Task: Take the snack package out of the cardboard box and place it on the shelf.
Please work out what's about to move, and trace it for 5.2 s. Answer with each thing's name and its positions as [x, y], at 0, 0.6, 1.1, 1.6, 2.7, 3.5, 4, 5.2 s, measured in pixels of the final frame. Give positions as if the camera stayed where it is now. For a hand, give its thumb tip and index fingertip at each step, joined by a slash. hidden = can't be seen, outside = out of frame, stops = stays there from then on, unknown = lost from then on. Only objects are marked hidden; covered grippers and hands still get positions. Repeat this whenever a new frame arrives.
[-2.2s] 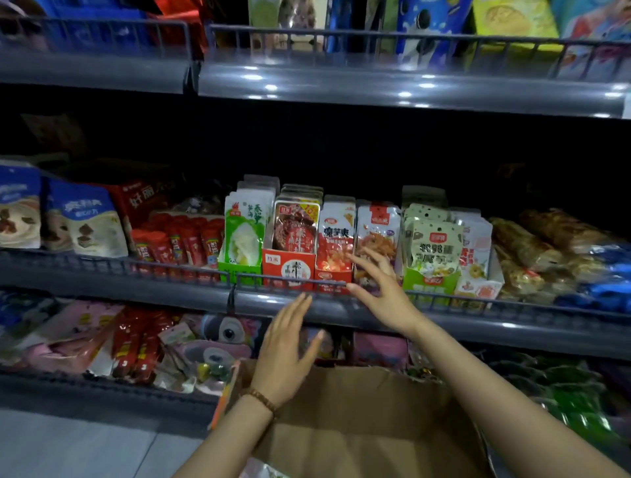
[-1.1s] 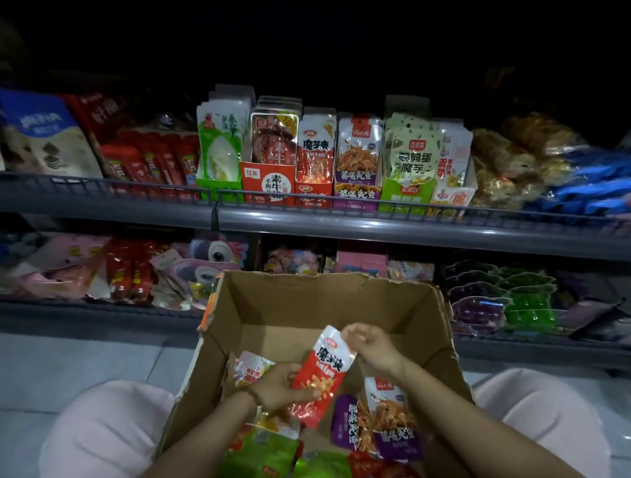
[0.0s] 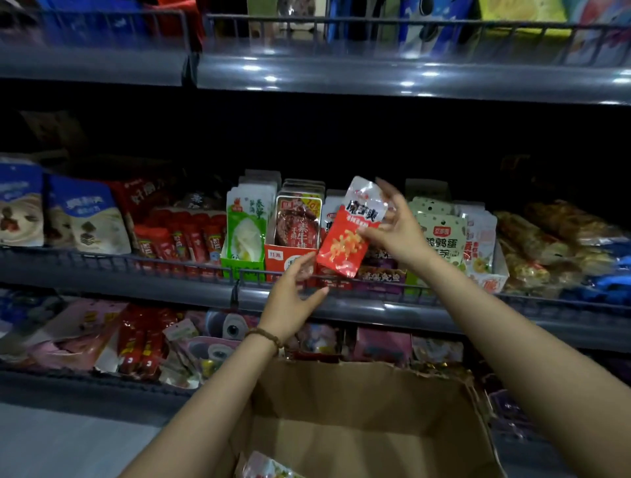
red and white konjac snack packet: [352, 227] [338, 239] [336, 230] stops
purple and white squid snack packet: outside outside outside outside [370, 353] [382, 233] stops
left hand: [330, 288]/[315, 249] [334, 298]/[320, 252] [347, 440]/[338, 396] outside/[336, 475] [370, 361]/[369, 350] [369, 272]/[354, 237] [366, 279]/[354, 240] outside
right hand: [361, 230]/[377, 183] [342, 248]/[344, 203] [385, 425]/[379, 406] outside/[425, 463] [376, 322]/[374, 301] [385, 225]/[383, 206] [377, 230]/[377, 196] outside

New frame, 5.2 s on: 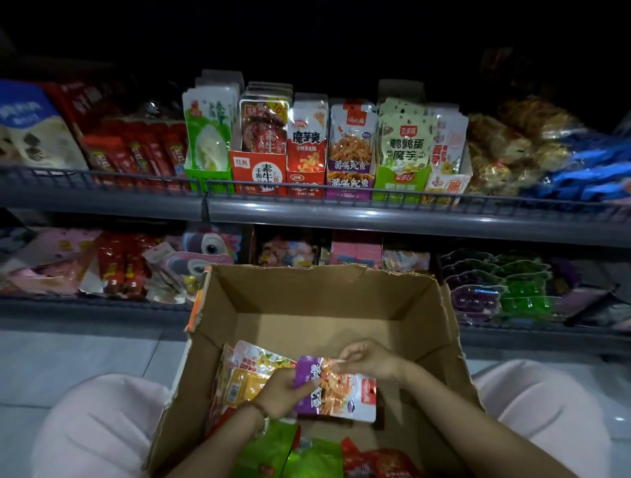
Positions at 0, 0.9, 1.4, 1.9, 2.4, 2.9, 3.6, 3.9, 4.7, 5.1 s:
purple and white squid snack packet: [335, 388] [344, 195] [354, 121] [350, 139] [349, 156] stops
white and orange snack packet with yellow back: [246, 388] [246, 388] [246, 388] [246, 388] [246, 388] [246, 388] [281, 385] [326, 325] [421, 193] [483, 166]
left hand: [318, 384]/[308, 395] [322, 213]/[324, 208] [342, 161]/[324, 120] [341, 162]/[322, 125] [339, 167]/[320, 133] [317, 300]/[309, 270] [269, 344]/[266, 347] [294, 311]/[300, 328] [400, 219]/[397, 214] [457, 160]/[451, 148]
right hand: [334, 372]/[340, 370] [364, 192]/[368, 150] [367, 104]/[360, 79] [360, 119]/[357, 104] [354, 118]/[354, 105] [349, 270]/[345, 261] [292, 382]/[299, 388] [340, 318]/[335, 325] [424, 191]/[428, 162] [453, 180]/[463, 107]

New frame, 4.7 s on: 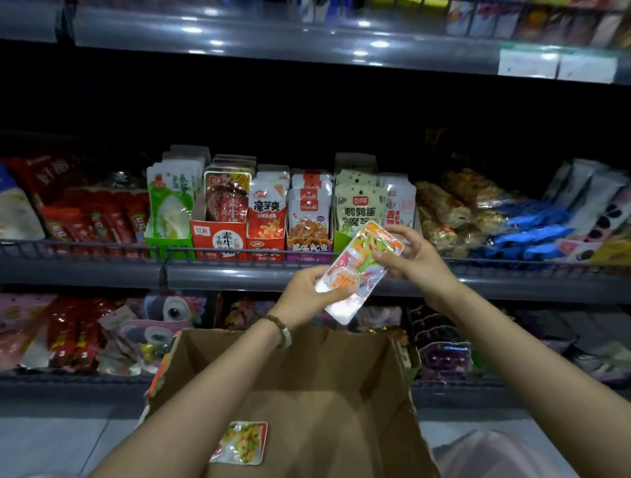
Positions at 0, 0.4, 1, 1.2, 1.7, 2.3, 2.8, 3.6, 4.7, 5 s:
white and orange snack packet with yellow back: [359, 271] [411, 246] [409, 198] [405, 210] [403, 212] [398, 213] [398, 213] [398, 213] hidden hidden
white snack packet with yellow-green food picture: [237, 443] [237, 443] [237, 443] [237, 443] [237, 443] [237, 443] [213, 442] [304, 295] [401, 208] [400, 217]
left hand: [352, 287]/[350, 281] [401, 230]/[395, 219] [399, 229]/[382, 191] [397, 231]/[381, 191] [380, 241]/[368, 201] [217, 372]/[206, 341] [188, 381]/[182, 343] [294, 291]/[297, 291] [387, 257]/[388, 221] [387, 261]/[386, 222]
right hand: [373, 259]/[375, 232] [399, 249]/[401, 185] [401, 197]/[406, 164] [396, 209]/[394, 175] [395, 207]/[401, 178] [291, 394]/[289, 384] [246, 424]/[245, 436] [328, 314]/[324, 296] [406, 208]/[406, 172] [402, 222]/[399, 189]

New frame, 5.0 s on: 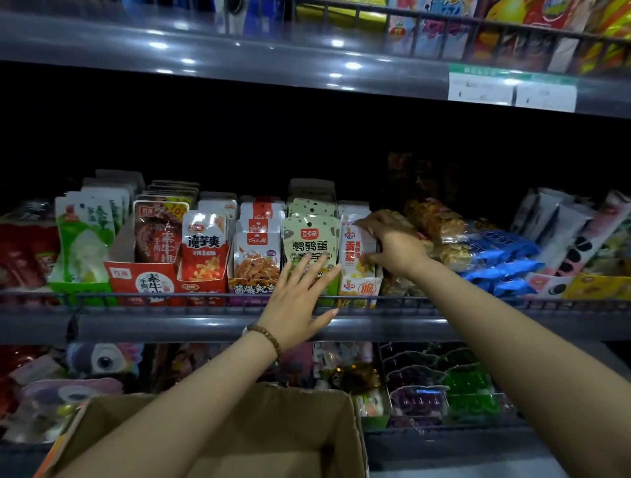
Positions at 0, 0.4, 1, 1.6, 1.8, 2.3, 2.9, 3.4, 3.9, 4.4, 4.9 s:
green quail egg konjac packet: hidden hidden outside outside outside [243, 453] [325, 217] [309, 246] [311, 255] stops
left hand: [341, 306]/[339, 260] [268, 408]/[276, 365] outside outside outside [227, 427]/[219, 443] [297, 280]/[290, 253] [303, 304]/[300, 265] [226, 411]/[228, 354] outside/[90, 454] outside/[90, 453]
right hand: [361, 257]/[358, 220] [325, 334]/[320, 314] outside outside outside [254, 449]/[265, 374] [330, 222]/[359, 175] [314, 251]/[312, 206] [280, 301]/[293, 256] outside outside

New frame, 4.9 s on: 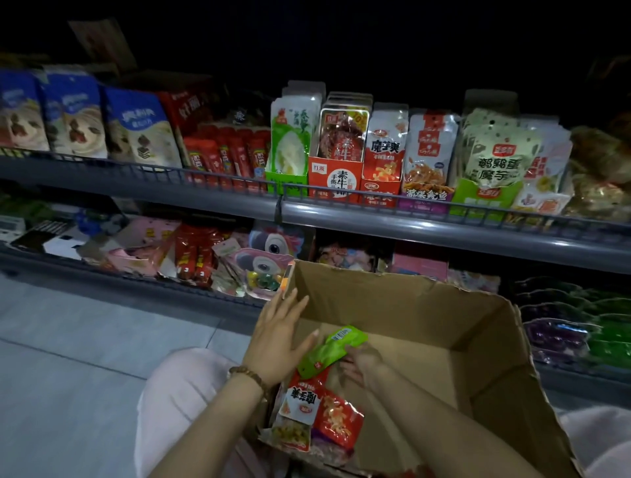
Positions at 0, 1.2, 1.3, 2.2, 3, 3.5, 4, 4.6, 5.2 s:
green quail egg konjac packet: [332, 352] [449, 239] [460, 226] [523, 138] [495, 169] [502, 167] stops
red and white konjac snack packet: [336, 424] [336, 424] [336, 424] [336, 424] [336, 424] [336, 424] [332, 416] [368, 326] [378, 240]
left hand: [320, 328]/[306, 291] [441, 219]/[441, 241] [450, 203]/[439, 232] [505, 203]/[483, 169] [498, 213]/[486, 176] [402, 323]/[391, 292] [320, 408]/[314, 396] [357, 339]/[361, 349] [361, 233]/[368, 237]
right hand: [343, 347]/[342, 346] [472, 186]/[472, 171] [477, 189]/[478, 162] [532, 143]/[563, 110] [504, 172]/[511, 129] [464, 255]/[471, 229] [341, 415]/[352, 416] [407, 329]/[410, 332] [383, 238]/[389, 175]

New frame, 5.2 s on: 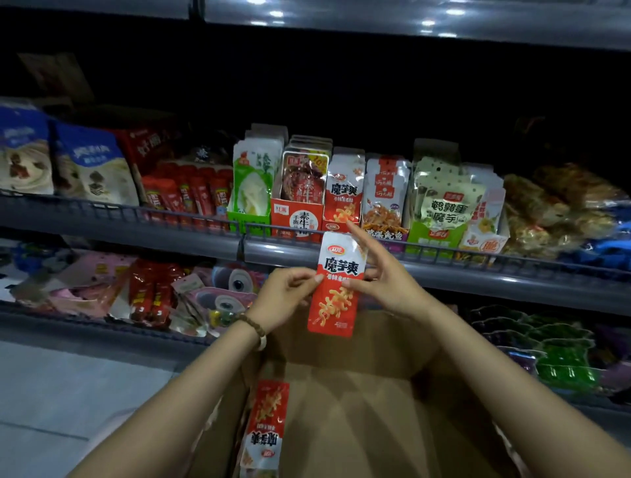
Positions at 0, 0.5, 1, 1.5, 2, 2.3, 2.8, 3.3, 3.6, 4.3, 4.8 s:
red and white konjac snack packet: [337, 284] [352, 177] [343, 199] [343, 199] [343, 199] [343, 199] [343, 199] hidden hidden hidden hidden
red and white konjac snack packet: [265, 426] [265, 426] [265, 426] [265, 426] [277, 402] [325, 374] [335, 323] [367, 162] [343, 199] stops
white and orange snack packet with yellow back: hidden hidden hidden hidden hidden hidden hidden hidden hidden [256, 416] [268, 424]
left hand: [321, 276]/[329, 280] [332, 241]/[323, 202] [303, 275]/[294, 237] [257, 359]/[248, 316] [260, 355]/[247, 312] [306, 349]/[299, 308] [330, 326]/[334, 324] [322, 260]/[311, 239] [311, 275]/[304, 249] [241, 354]/[241, 329] [245, 354]/[243, 327]
right hand: [342, 282]/[345, 222] [358, 175]/[365, 132] [346, 218]/[358, 179] [280, 427]/[289, 432] [288, 417]/[288, 416] [326, 342]/[332, 348] [348, 307]/[351, 264] [373, 170]/[397, 124] [346, 213]/[349, 168] [255, 403]/[266, 404] [294, 402]/[286, 402]

